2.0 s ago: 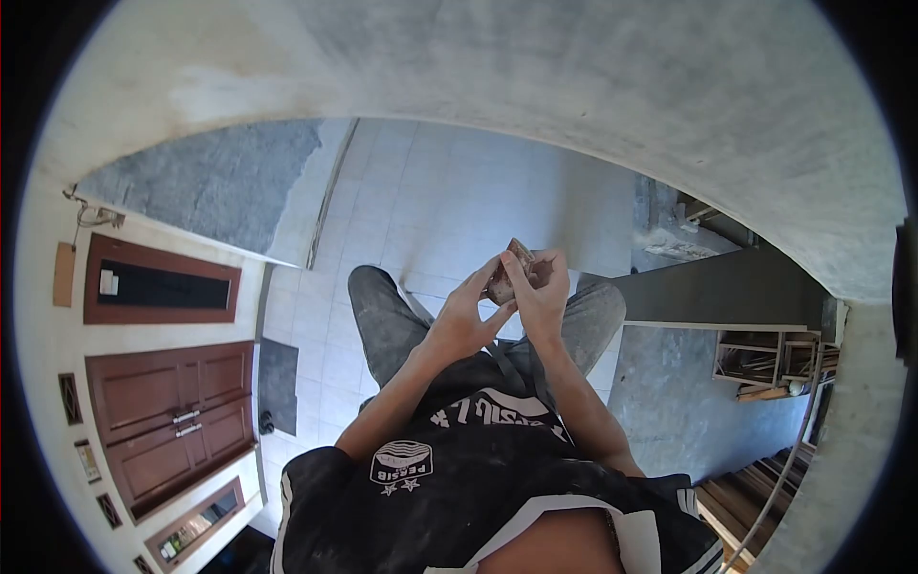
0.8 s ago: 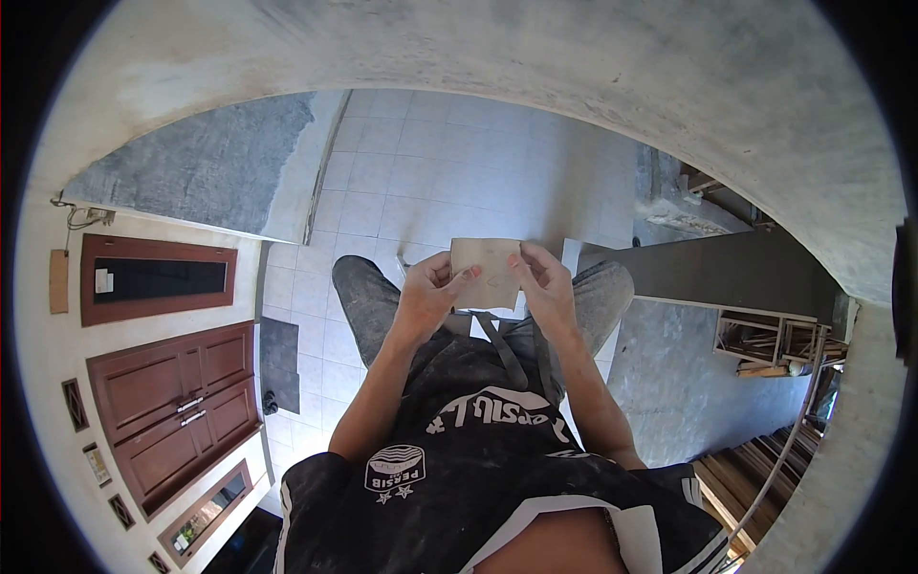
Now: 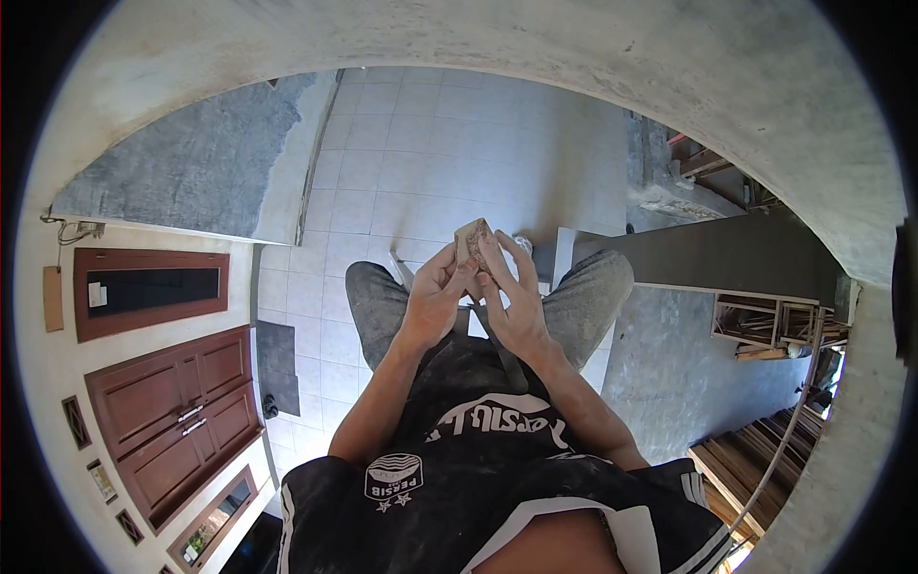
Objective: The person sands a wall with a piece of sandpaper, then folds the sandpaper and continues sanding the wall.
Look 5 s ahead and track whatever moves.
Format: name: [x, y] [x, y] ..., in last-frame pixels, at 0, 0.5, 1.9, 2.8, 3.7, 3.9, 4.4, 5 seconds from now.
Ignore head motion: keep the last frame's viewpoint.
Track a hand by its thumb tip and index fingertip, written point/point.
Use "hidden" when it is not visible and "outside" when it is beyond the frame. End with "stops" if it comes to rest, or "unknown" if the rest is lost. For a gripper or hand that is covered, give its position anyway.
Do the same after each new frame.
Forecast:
left hand: [471, 262]/[480, 242] [463, 260]/[475, 242] [475, 262]/[489, 241] [475, 276]/[495, 256] [432, 238]/[458, 234] [433, 239]/[456, 228] [433, 241]/[466, 225] [456, 238]/[468, 225]
right hand: [485, 279]/[483, 242] [505, 262]/[510, 228] [486, 274]/[491, 258] [483, 288]/[487, 272] [508, 284]/[506, 273] [507, 280]/[499, 273] [501, 277]/[492, 285] [501, 273]/[493, 274]

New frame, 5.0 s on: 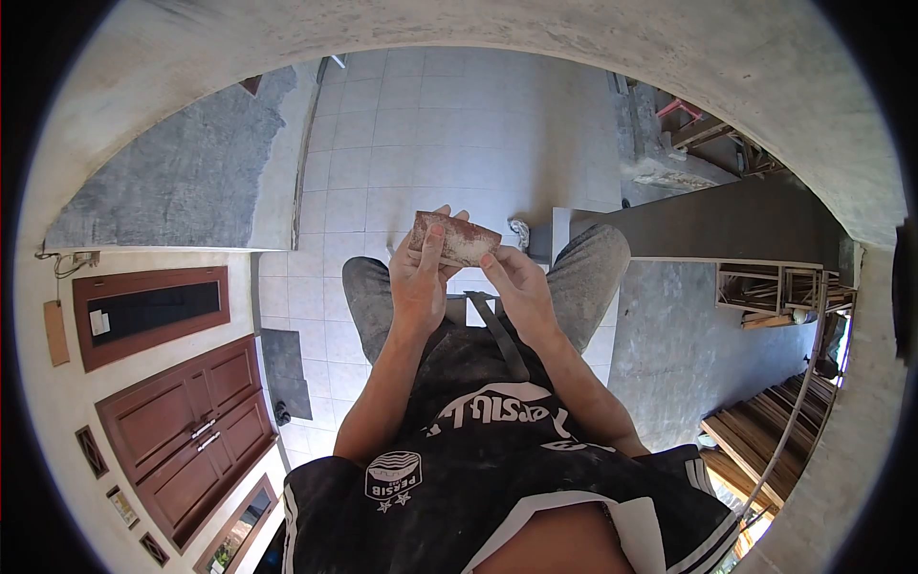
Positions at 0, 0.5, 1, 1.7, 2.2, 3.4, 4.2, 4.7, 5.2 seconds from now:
worn brown sandpaper piece: [458, 240] [465, 251] [470, 261] [482, 244] [472, 244] [482, 254] [477, 255] [463, 233] [482, 232]
left hand: [434, 225]/[447, 211] [425, 225]/[457, 240] [453, 244]/[459, 259] [464, 243]/[467, 244] [458, 238]/[447, 228] [472, 257]/[473, 263] [466, 259]/[433, 282] [459, 223]/[465, 249] [468, 217]/[476, 250]
right hand: [486, 257]/[479, 259] [486, 258]/[497, 272] [484, 253]/[490, 241] [503, 243]/[503, 245] [490, 257]/[488, 257] [504, 249]/[500, 240] [495, 251]/[492, 265] [527, 238]/[506, 239] [523, 251]/[517, 244]

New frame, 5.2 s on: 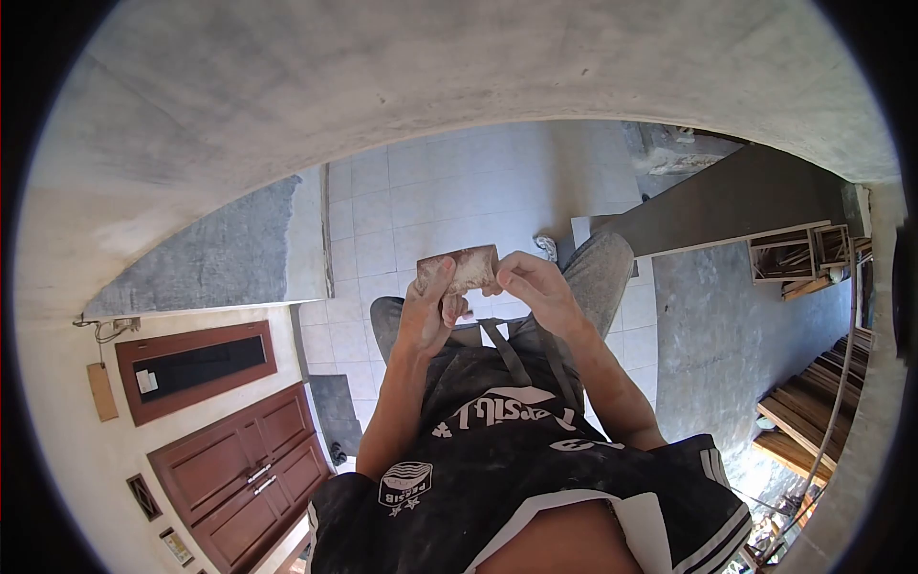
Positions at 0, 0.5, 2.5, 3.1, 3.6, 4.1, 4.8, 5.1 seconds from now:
worn brown sandpaper piece: [459, 270] [471, 244] hidden hidden hidden hidden hidden hidden
left hand: [445, 259]/[457, 286] [451, 251]/[455, 238] unknown
right hand: [496, 280]/[493, 274] [497, 264]/[526, 227] [466, 370]/[435, 319] unknown

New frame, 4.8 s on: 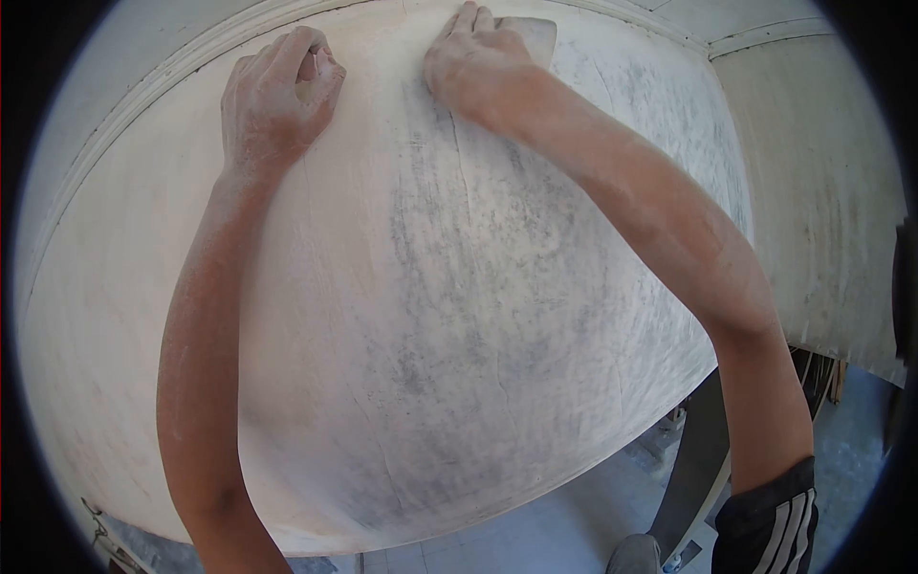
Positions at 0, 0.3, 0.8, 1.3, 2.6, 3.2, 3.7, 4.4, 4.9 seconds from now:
worn brown sandpaper piece: [514, 43] [509, 53] [509, 44] [482, 73] [500, 75] [491, 32] [490, 30] [482, 36] [486, 49]
left hand: [325, 58]/[320, 55] [329, 62]/[326, 58] [334, 65]/[328, 63] [332, 66]/[324, 63] [331, 71]/[326, 71] [332, 71]/[325, 73] [331, 70]/[322, 71] [334, 76]/[326, 75] [334, 79]/[325, 80]
right hand: [466, 75]/[453, 31] [458, 88]/[446, 34] [452, 80]/[441, 51] [432, 93]/[438, 48] [459, 77]/[448, 37] [444, 40]/[445, 13] [448, 39]/[451, 10] [427, 48]/[433, 28] [444, 61]/[445, 40]

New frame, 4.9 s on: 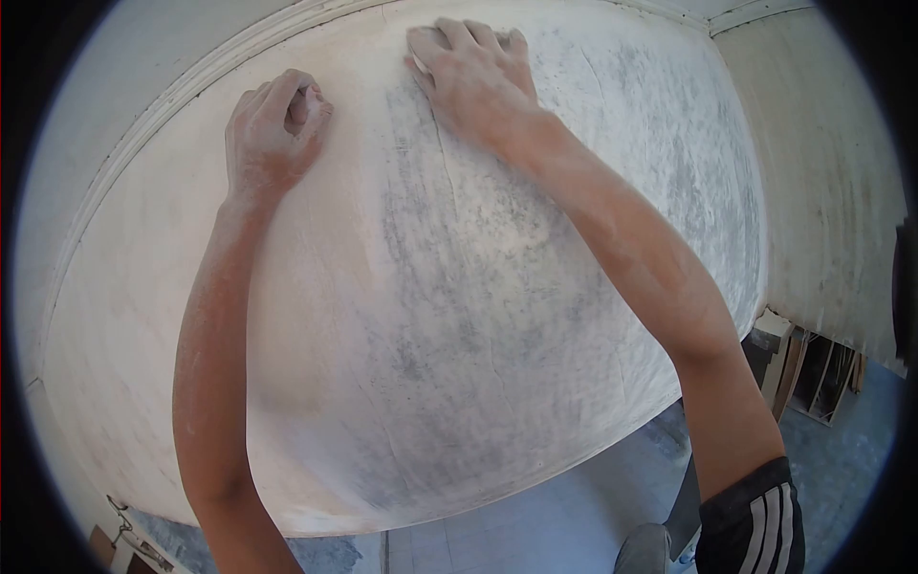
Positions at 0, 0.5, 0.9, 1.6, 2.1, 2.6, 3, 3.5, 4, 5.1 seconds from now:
worn brown sandpaper piece: [465, 49] [475, 62] [476, 58] [470, 64] [459, 45] [443, 35] [433, 49] [437, 87] [437, 30] [461, 34]
right hand: [424, 66]/[425, 45] [441, 73]/[440, 51] [454, 69]/[448, 46] [448, 73]/[444, 55] [438, 60]/[438, 42] [426, 62]/[428, 43] [422, 75]/[421, 59] [414, 91]/[415, 67] [418, 61]/[426, 47] [451, 57]/[457, 42]

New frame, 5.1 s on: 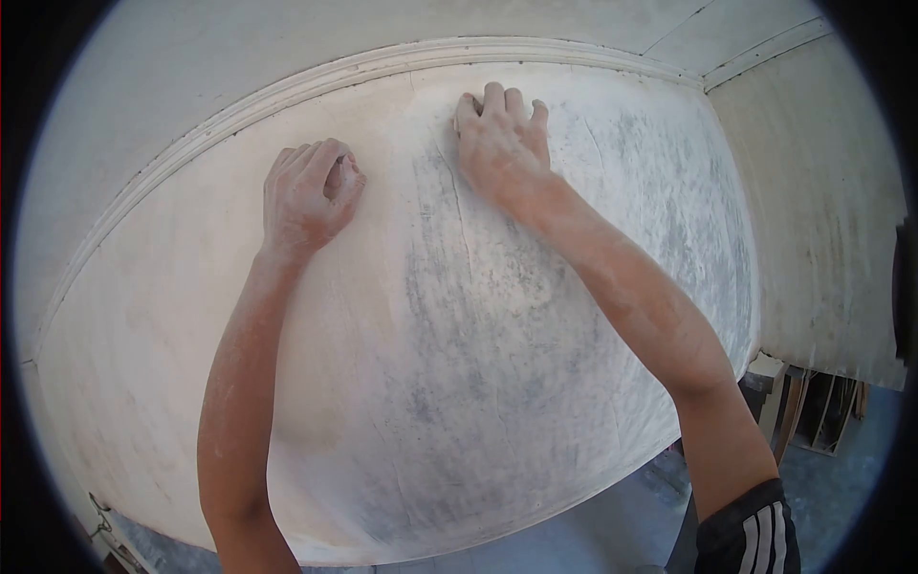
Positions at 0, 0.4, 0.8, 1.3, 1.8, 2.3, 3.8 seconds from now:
worn brown sandpaper piece: [480, 109] [469, 148] [468, 155] [486, 125] [503, 224] [507, 207] [481, 98]
right hand: [471, 131]/[476, 115] [468, 149]/[470, 127] [455, 161]/[457, 133] [483, 152]/[478, 128] [486, 230]/[487, 194] [499, 212]/[494, 178] [469, 116]/[469, 96]

